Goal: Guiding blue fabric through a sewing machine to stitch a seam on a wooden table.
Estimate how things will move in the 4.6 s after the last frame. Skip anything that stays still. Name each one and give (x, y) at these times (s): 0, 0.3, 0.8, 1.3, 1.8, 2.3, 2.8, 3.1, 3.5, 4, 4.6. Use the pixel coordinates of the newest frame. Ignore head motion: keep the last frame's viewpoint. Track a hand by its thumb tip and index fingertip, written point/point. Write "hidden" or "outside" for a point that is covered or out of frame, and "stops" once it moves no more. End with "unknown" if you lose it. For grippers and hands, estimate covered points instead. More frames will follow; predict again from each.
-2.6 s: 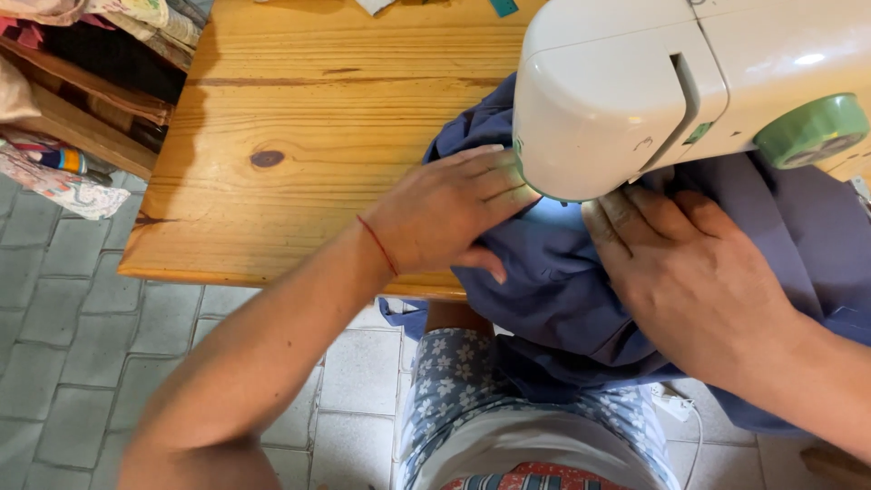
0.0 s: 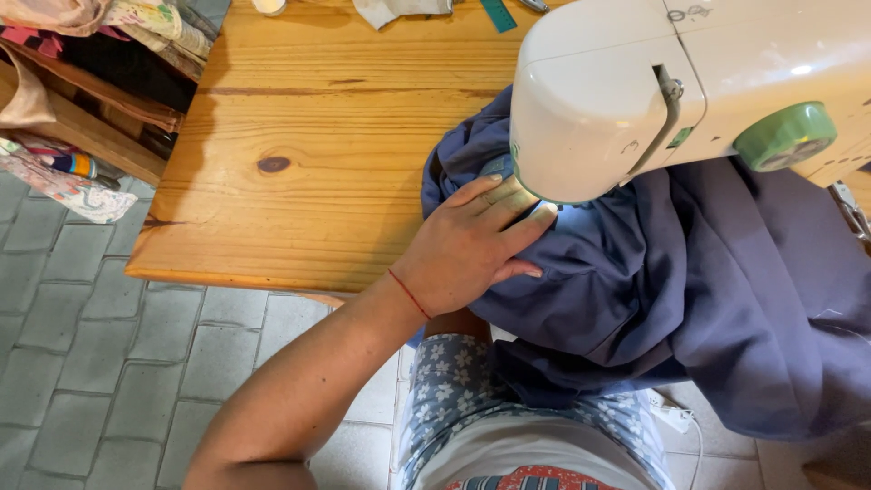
dark blue fabric garment: (640, 279) (640, 278) (642, 282) (637, 282) (621, 309) (604, 305) (607, 298) (612, 298) (608, 294) (616, 292) (605, 292)
left hand: (551, 272)/(555, 210) (552, 273)/(557, 210) (546, 273)/(556, 213) (538, 354)/(514, 339) (480, 305)/(497, 332) (374, 259)/(320, 210) (512, 160)/(529, 154) (533, 136)/(569, 129) (549, 119)/(550, 117) (585, 130)/(586, 131) (618, 165)/(614, 169)

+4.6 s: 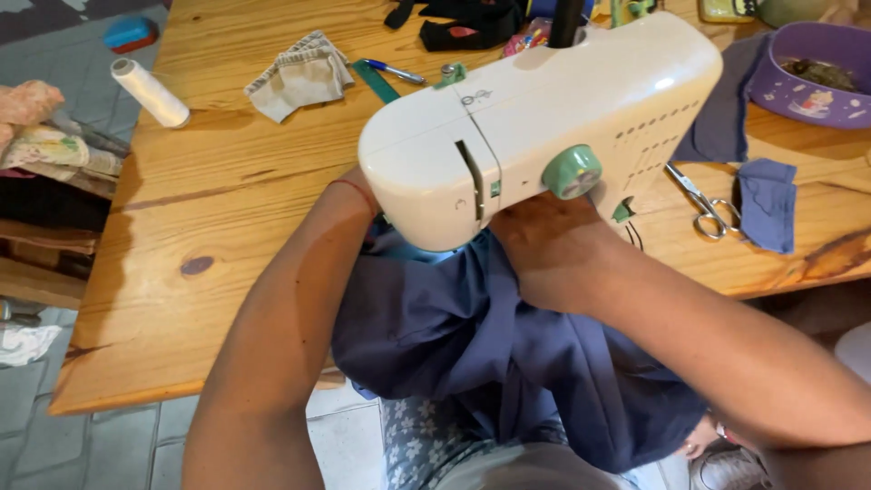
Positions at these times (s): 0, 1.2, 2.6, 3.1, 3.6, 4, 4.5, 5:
dark blue fabric garment: (504, 320) (506, 315) (487, 325) stops
left hand: (491, 205)/(488, 209) (415, 230)/(410, 238) (447, 68)/(433, 92) unknown
right hand: (524, 248)/(512, 242) (539, 265)/(526, 244) (516, 273)/(475, 217) (514, 266)/(478, 224) (515, 263)/(480, 225) (516, 251)/(496, 239) (521, 259)/(482, 225) (551, 258)/(495, 216)

